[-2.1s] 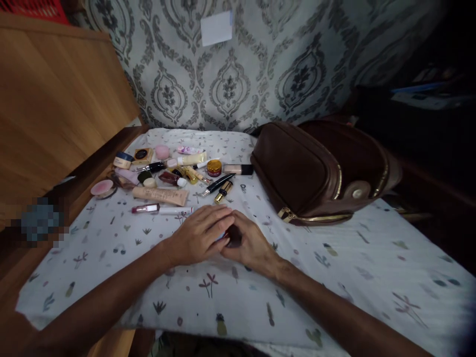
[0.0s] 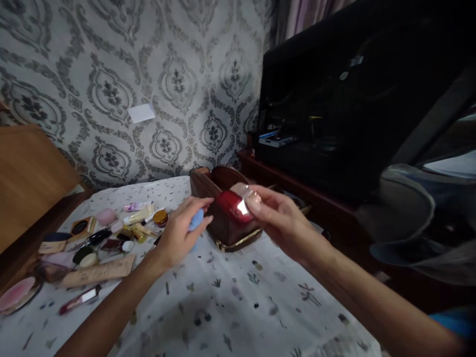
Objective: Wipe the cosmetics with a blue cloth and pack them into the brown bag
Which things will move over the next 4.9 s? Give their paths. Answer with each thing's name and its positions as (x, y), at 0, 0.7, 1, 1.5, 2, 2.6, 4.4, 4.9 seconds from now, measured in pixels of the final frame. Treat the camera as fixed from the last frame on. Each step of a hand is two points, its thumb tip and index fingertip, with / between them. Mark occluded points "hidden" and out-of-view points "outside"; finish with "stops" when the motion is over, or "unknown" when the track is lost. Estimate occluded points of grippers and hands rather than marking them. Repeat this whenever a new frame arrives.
blue cloth: (196, 219) (176, 222) (172, 223) (192, 195) (177, 195) (176, 217) (181, 223) (167, 239)
red jar with rose-gold lid: (237, 203) (238, 183) (237, 184) (237, 184) (222, 192) (197, 185) hidden hidden
brown leather bag: (225, 210) (225, 210) (225, 210) (225, 210) (211, 214) (210, 220) (209, 216) (207, 214)
foundation bottle with black cap: hidden hidden (179, 220) (169, 227) stops
right hand: (244, 202)/(230, 194) (232, 189)/(235, 180) (232, 189)/(234, 177) (232, 189)/(234, 174) (216, 197)/(219, 181) (192, 193)/(195, 184) unknown

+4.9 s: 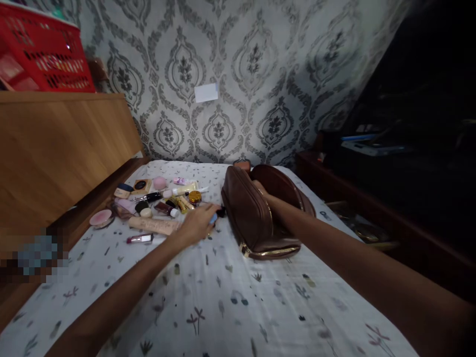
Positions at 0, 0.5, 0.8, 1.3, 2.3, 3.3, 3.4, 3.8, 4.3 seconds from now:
blue cloth: (213, 218) (188, 205) (187, 198) (188, 243) (187, 249) (190, 250) (189, 249) (191, 255) (196, 240)
red jar with yellow-gold lid: (195, 198) (194, 195) (194, 193) (208, 233) (202, 242) (203, 248) (204, 248) (207, 243) (207, 241)
left hand: (209, 220)/(220, 208) (194, 202)/(201, 194) (191, 199)/(196, 189) (201, 242)/(209, 223) (191, 224)/(201, 226) (193, 228)/(193, 228) (194, 232)/(196, 229) (196, 236)/(206, 236) (214, 258)/(205, 222)

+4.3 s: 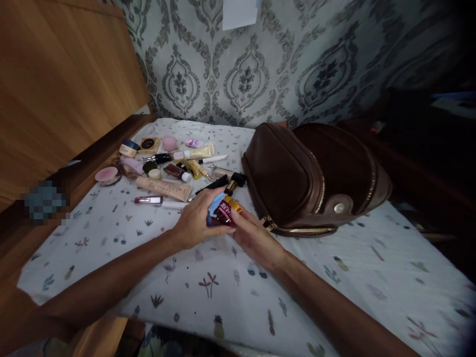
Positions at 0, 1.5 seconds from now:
blue cloth: (214, 208) (252, 244)
red jar with yellow-gold lid: (228, 210) (319, 203)
left hand: (235, 229)/(227, 189) (298, 215)/(260, 214)
right hand: (232, 209)/(220, 202) (306, 236)/(331, 172)

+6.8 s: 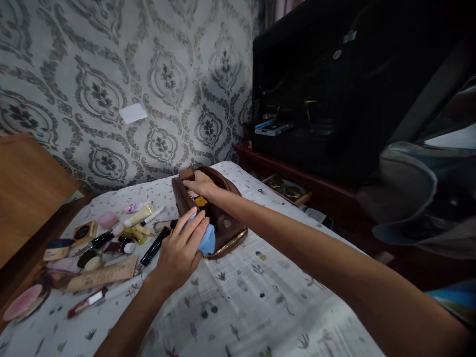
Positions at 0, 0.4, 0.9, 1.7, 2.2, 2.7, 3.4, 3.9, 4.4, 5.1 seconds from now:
blue cloth: (207, 239) (206, 238) (200, 248) (163, 268) (106, 227) (108, 226) (135, 265) (146, 281) (137, 261) (154, 264)
pink-lidded jar: (108, 220) (108, 220) (108, 220) (108, 220) hidden hidden (151, 251) (161, 270) (151, 257) (163, 264)
left hand: (192, 242)/(210, 220) (194, 242)/(211, 220) (185, 247)/(203, 227) (155, 267)/(167, 250) (103, 222)/(104, 210) (116, 217)/(110, 213) (148, 255)/(150, 238) (146, 281)/(155, 258) (136, 256)/(142, 248) (149, 271)/(159, 258)

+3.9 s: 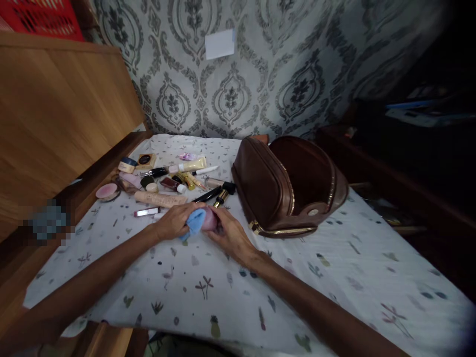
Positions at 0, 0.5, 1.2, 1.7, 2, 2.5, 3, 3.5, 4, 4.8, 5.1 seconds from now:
blue cloth: (195, 221) (189, 202) (209, 212) (198, 216) (195, 220) (193, 223) (192, 223) (192, 224) (193, 225) (194, 225) (200, 217)
pink-lidded jar: (209, 219) (201, 204) (215, 216) (208, 221) (209, 221) (211, 224) (210, 223) (208, 224) (210, 226) stops
left hand: (195, 221)/(206, 207) (190, 198)/(195, 194) (205, 216)/(213, 209) (208, 237)/(208, 203) (207, 236)/(208, 210) (207, 237)/(208, 214) (206, 238)/(208, 214) (206, 238)/(208, 214) (207, 241)/(210, 215) (208, 234)/(210, 215) (212, 239)/(213, 210)
right hand: (206, 230)/(205, 210) (197, 216)/(203, 204) (207, 226)/(210, 209) (205, 232)/(206, 209) (206, 233)/(208, 211) (209, 238)/(208, 211) (210, 234)/(209, 211) (213, 224)/(212, 207) (209, 229)/(212, 215) (208, 227)/(212, 218) (214, 216)/(215, 226)

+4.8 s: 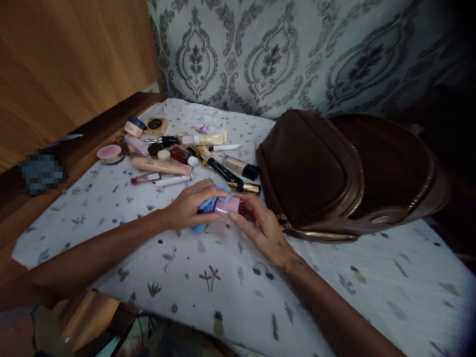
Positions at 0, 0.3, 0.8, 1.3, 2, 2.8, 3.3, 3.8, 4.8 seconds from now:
blue cloth: (208, 206) (216, 198) (210, 206) (206, 212) (224, 198) (216, 205) (222, 198) (237, 202) (221, 192)
pink-lidded jar: (230, 207) (230, 212) (230, 205) (232, 206) (245, 200) (247, 201) (243, 198) (247, 196) (260, 201)
left hand: (225, 220)/(230, 198) (228, 227)/(235, 193) (228, 224)/(234, 188) (219, 201)/(231, 189) (217, 212)/(244, 197) (225, 213)/(234, 185) (226, 218)/(240, 189) (226, 222)/(248, 214) (232, 203)/(231, 177)
right hand: (227, 212)/(229, 201) (238, 201)/(232, 212) (229, 214)/(235, 196) (236, 207)/(227, 199) (250, 195)/(235, 204) (234, 208)/(244, 186) (260, 192)/(248, 192) (264, 188)/(252, 192) (251, 216)/(256, 178)

